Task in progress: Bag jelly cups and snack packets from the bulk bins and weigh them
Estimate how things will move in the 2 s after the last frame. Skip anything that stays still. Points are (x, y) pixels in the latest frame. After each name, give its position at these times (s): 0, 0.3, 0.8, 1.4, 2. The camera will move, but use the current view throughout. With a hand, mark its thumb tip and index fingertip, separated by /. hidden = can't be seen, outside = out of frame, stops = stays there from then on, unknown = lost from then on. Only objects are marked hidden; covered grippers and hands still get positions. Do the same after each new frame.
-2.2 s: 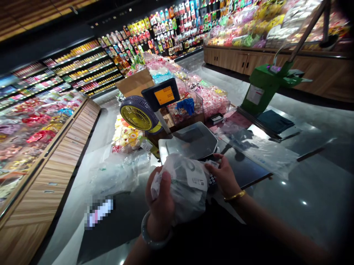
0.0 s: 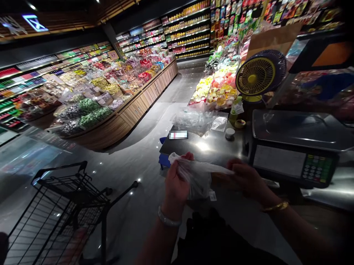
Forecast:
filled white plastic bag with label: (197, 179) (201, 173) (194, 178) (131, 194) (96, 223)
left hand: (177, 160)/(184, 157) (178, 154)/(183, 151) (195, 164)/(196, 161) (142, 174)/(146, 183) (95, 220)/(98, 213)
right hand: (226, 175)/(235, 181) (224, 164)/(219, 159) (193, 157)/(193, 160) (151, 171)/(150, 175) (111, 206)/(113, 188)

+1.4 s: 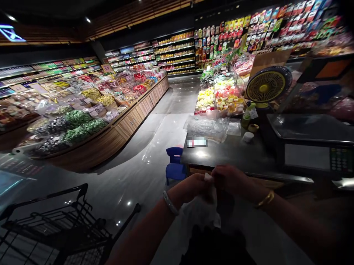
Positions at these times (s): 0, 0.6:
filled white plastic bag with label: (202, 208) (192, 256)
left hand: (215, 179)/(218, 191) (206, 247)/(203, 237)
right hand: (214, 177)/(212, 182) (196, 227)/(190, 201)

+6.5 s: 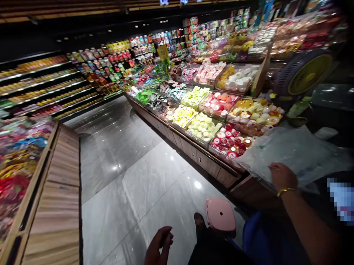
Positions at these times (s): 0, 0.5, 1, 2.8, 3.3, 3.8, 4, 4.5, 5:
clear plastic bag with blue print: (288, 155) (249, 133) (209, 110) (184, 118) (187, 116) (185, 116) (174, 115) (151, 118) (142, 116)
stack of clear plastic bags: (313, 153) (273, 135) (228, 115) hidden (239, 108) hidden hidden hidden hidden
left hand: (170, 234)/(172, 230) (170, 176)/(171, 178) (169, 142)/(170, 139) (174, 117)/(176, 117) (180, 113)/(179, 114) (182, 112)/(181, 114) (173, 114)/(172, 115) (144, 122)/(141, 119) (140, 122)/(138, 114)

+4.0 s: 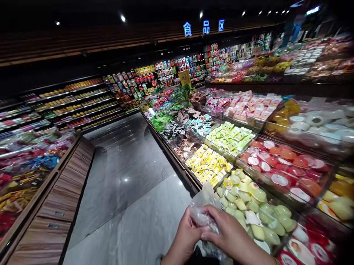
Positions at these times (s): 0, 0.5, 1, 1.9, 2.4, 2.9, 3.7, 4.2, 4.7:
clear plastic bag with blue print: (207, 213) (162, 191) (149, 171) (150, 144) (152, 134) (140, 129) (140, 116) (145, 113) (145, 112)
green and brown snack packet: hidden hidden hidden hidden hidden hidden hidden (156, 113) (147, 107)
left hand: (210, 231)/(202, 208) (150, 195)/(146, 183) (145, 184)/(145, 168) (141, 143)/(140, 143) (143, 134)/(145, 134) unknown
right hand: (205, 236)/(201, 215) (169, 180)/(170, 182) (146, 177)/(146, 176) (165, 143)/(166, 144) (158, 130)/(160, 134) (148, 123)/(147, 123) (155, 114)/(155, 114) (157, 113)/(157, 113) (147, 106)/(147, 106)

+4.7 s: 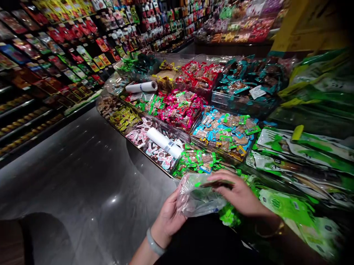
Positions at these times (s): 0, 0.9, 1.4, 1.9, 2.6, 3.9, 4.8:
clear plastic bag with blue print: (203, 204) (196, 188) (201, 190) (195, 190) (194, 193) (201, 192) (204, 190)
green and brown snack packet: hidden (205, 156) (219, 164) hidden hidden hidden hidden
blue and brown snack packet: hidden hidden hidden (207, 168) (207, 168) (209, 164) (217, 176)
right hand: (214, 184)/(208, 180) (209, 159)/(203, 152) (216, 168)/(215, 169) (209, 168)/(208, 168) (213, 157)/(213, 157) (212, 173)/(209, 162) (225, 176)/(217, 174)

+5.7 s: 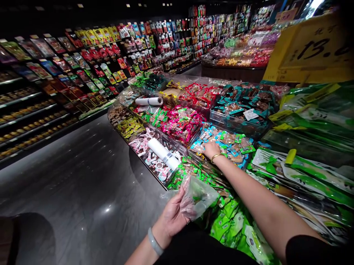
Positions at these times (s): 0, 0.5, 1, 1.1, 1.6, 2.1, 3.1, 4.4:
clear plastic bag with blue print: (197, 197) (196, 195) (196, 196) (197, 195) (197, 198) (198, 200) (190, 198) (204, 194)
blue and brown snack packet: (199, 148) (213, 142) (201, 196) (198, 199) (196, 200) (197, 201) hidden hidden
blue and brown snack packet: hidden hidden hidden hidden (216, 141) (222, 140) (196, 192) (201, 193)
left hand: (184, 188)/(188, 185) (182, 185)/(187, 188) (184, 185)/(190, 187) (183, 185)/(189, 187) (182, 188)/(187, 192) (185, 189)/(190, 188) (181, 188)/(188, 190) (179, 186)/(185, 177)
right hand: (202, 150)/(204, 148) (210, 145)/(210, 144) (204, 194)/(203, 192) (207, 177)/(209, 180) (214, 149)/(211, 145) (219, 139)/(222, 137) (197, 194)/(194, 184) (203, 147)/(203, 149)

